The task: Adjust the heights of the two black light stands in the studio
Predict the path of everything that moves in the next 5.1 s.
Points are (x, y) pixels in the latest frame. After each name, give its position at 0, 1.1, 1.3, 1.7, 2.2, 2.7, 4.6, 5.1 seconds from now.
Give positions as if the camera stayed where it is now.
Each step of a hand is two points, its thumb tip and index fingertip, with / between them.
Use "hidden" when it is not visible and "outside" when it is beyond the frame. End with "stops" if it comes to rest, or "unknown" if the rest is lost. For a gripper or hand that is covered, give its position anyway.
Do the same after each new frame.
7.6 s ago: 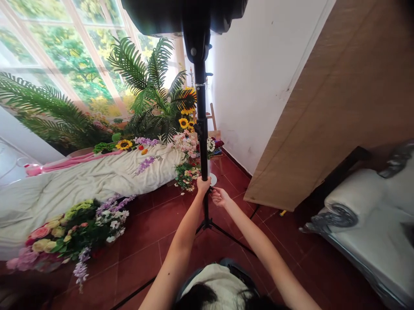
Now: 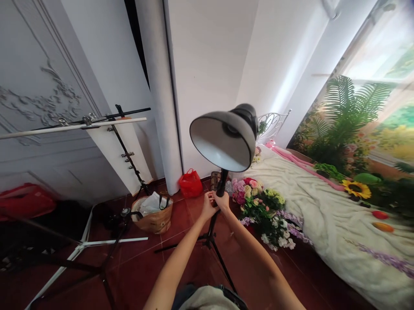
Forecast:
black light stand with round reflector lamp: (222, 183) (227, 154) (226, 153) (229, 157) stops
left hand: (221, 205)/(214, 194) (226, 197)/(224, 200) stops
right hand: (213, 191)/(215, 194) (216, 165)/(220, 170) (216, 163)/(220, 168) (222, 177)/(224, 173) (229, 204)/(225, 200) (228, 201)/(225, 203) unknown

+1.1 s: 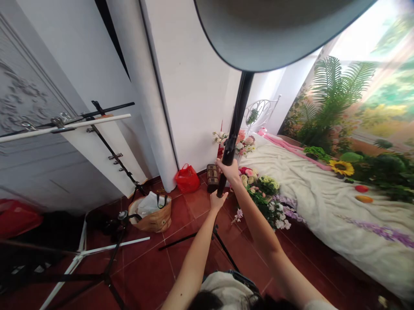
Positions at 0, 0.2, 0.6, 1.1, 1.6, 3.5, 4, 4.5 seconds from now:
right hand: (215, 161)/(220, 167) (215, 159)/(220, 165) (222, 174)/(224, 169) (230, 199)/(225, 195) (229, 196)/(226, 198) unknown

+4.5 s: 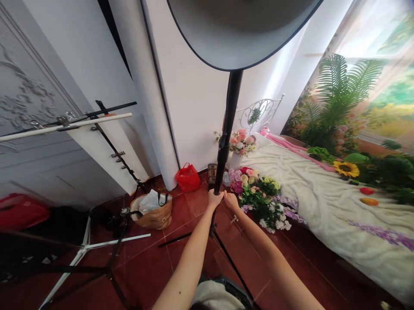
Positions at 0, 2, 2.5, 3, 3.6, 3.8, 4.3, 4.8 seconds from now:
black light stand with round reflector lamp: (224, 148) (236, 155) stops

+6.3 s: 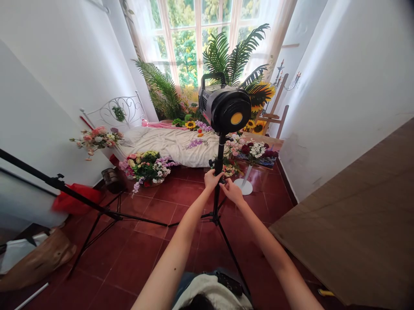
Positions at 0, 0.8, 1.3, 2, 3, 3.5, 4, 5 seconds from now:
black light stand with boxy LED spotlight: (219, 164) (219, 163) (218, 163) (219, 163) (204, 182) hidden hidden hidden
black light stand with round reflector lamp: (26, 167) (26, 167) (26, 167) (26, 167) (26, 167) (26, 167) (26, 167) outside
right hand: (221, 184)/(224, 184) (226, 178)/(222, 186) (221, 183)/(221, 189) (221, 182)/(223, 186) (181, 203)/(183, 207) (76, 245)/(83, 248) (63, 205)/(69, 207) (36, 179)/(41, 179)

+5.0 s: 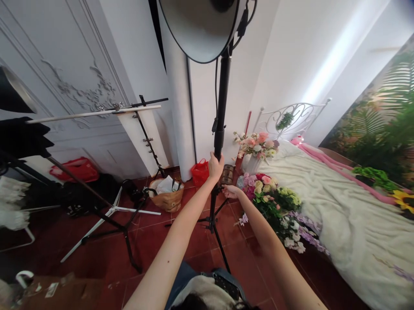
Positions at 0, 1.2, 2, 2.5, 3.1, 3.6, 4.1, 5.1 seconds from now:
black light stand with round reflector lamp: (219, 138) (218, 147) (217, 158) (216, 168) (215, 170) stops
left hand: (223, 153)/(218, 154) (228, 161)/(222, 164) (224, 166)/(220, 171) (223, 177)/(219, 177) (220, 182)/(218, 181) (216, 183)/(214, 181) (218, 184)/(213, 182) (217, 184)/(215, 184)

